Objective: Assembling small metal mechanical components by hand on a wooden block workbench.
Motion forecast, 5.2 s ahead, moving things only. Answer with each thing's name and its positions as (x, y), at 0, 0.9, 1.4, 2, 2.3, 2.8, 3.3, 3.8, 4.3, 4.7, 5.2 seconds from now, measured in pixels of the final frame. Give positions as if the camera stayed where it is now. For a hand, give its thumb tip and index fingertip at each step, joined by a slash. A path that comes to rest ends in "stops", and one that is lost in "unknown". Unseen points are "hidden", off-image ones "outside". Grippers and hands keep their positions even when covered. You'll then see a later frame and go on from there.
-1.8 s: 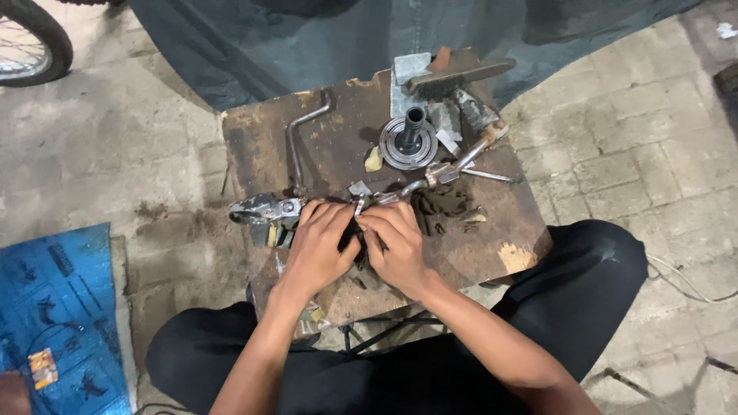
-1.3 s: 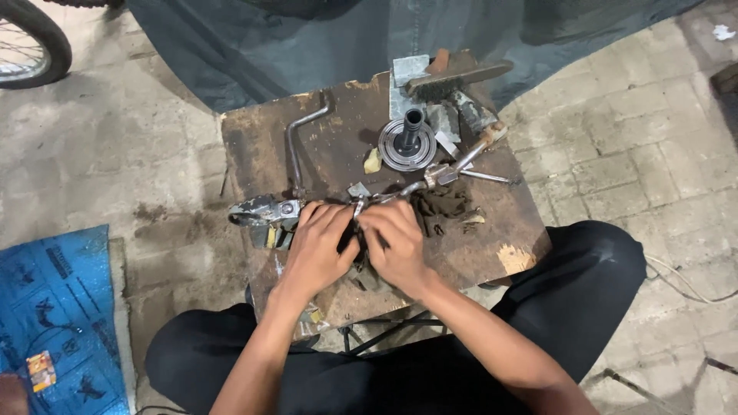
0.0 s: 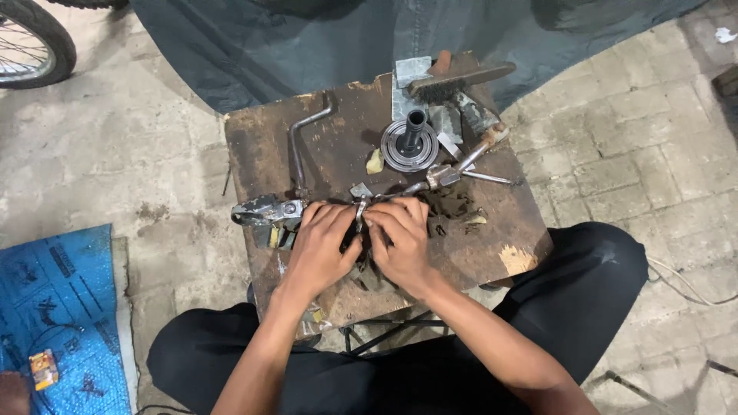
olive-grey cloth rag: (367, 272) (367, 272) (367, 272) (367, 272) (367, 272) (383, 265) (376, 255) (381, 251) (377, 260) stops
left hand: (359, 236)/(359, 211) (358, 234)/(361, 212) (358, 235)/(360, 212) (358, 235)/(360, 212) (359, 241)/(355, 222) (361, 285)/(368, 268) (365, 218)/(361, 218) (360, 222)/(362, 206) (349, 232)/(356, 212) stops
right hand: (373, 215)/(363, 218) (367, 221)/(359, 224) (369, 222)/(363, 226) (368, 221)/(360, 223) (388, 198)/(384, 199) (392, 198)/(385, 197) (388, 199)/(383, 197) (397, 197)/(393, 193) (377, 210)/(371, 208) (367, 220)/(362, 224) (369, 220)/(359, 224)

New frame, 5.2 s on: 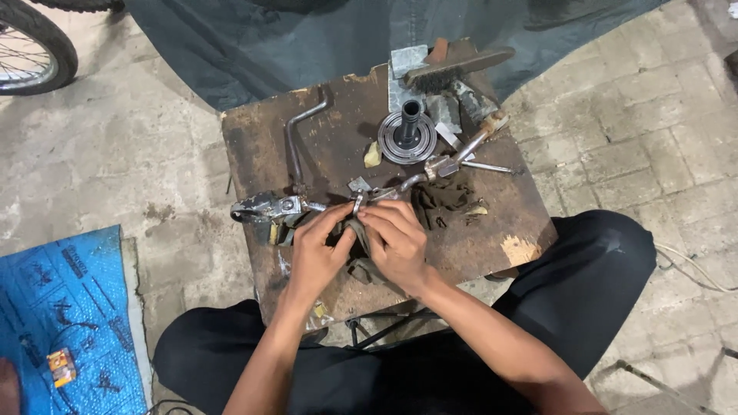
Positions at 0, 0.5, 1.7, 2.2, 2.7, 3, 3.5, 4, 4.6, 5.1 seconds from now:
olive-grey cloth rag: (361, 254) (371, 253) (363, 250) (358, 250) (355, 254) (353, 255) (351, 254) (349, 255) (346, 260) (342, 260)
left hand: (350, 227)/(355, 206) (355, 227)/(352, 209) (344, 231)/(344, 221) (348, 223)/(352, 202) stops
right hand: (366, 214)/(356, 219) (374, 211)/(373, 204) (374, 210)/(372, 205) (368, 209)/(363, 212) (368, 210)/(360, 216) (362, 217)/(355, 223) (362, 214)/(355, 225) (358, 215)/(355, 228) (363, 203)/(359, 216) (365, 200)/(364, 215)

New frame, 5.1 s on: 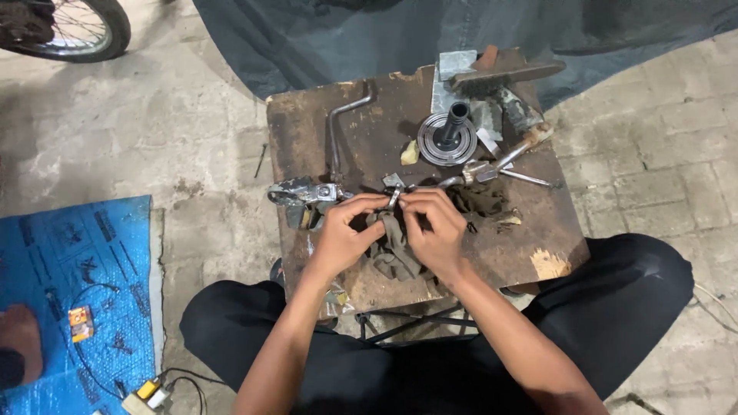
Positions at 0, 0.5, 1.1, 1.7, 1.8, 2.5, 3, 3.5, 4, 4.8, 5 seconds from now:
right hand: (405, 196)/(402, 210) (402, 197)/(402, 211) (400, 205)/(399, 217) (397, 212)/(397, 224) (403, 201)/(403, 212) (397, 205)/(399, 219) (398, 206)/(398, 220) (396, 208)/(396, 222) (394, 211)/(392, 224) (397, 210)/(396, 224) (394, 216)/(392, 228)

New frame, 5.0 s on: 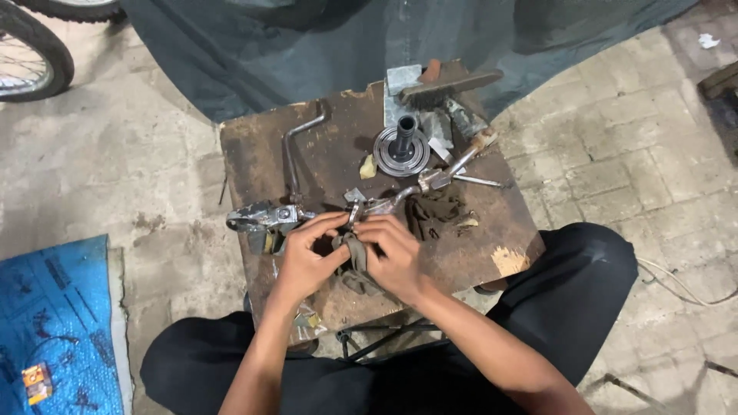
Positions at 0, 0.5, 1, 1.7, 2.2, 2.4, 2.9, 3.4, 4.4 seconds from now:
olive-grey cloth rag: (355, 263) (357, 264) (358, 263) (358, 263) (355, 264) (357, 265) (358, 264) (368, 261) (369, 257)
left hand: (353, 245)/(350, 215) (354, 245)/(352, 215) (354, 243)/(351, 215) (356, 243)/(351, 214) (355, 248)/(350, 217) (354, 247)/(352, 214) (356, 246)/(351, 214) (351, 235)/(353, 215) (357, 223)/(354, 214)
right hand: (357, 230)/(356, 242) (359, 227)/(358, 239) (361, 224)/(360, 237) (362, 225)/(360, 237) (360, 227)/(357, 239) (363, 225)/(361, 236) (365, 224)/(361, 235) (376, 221)/(378, 225) (378, 234)/(378, 232)

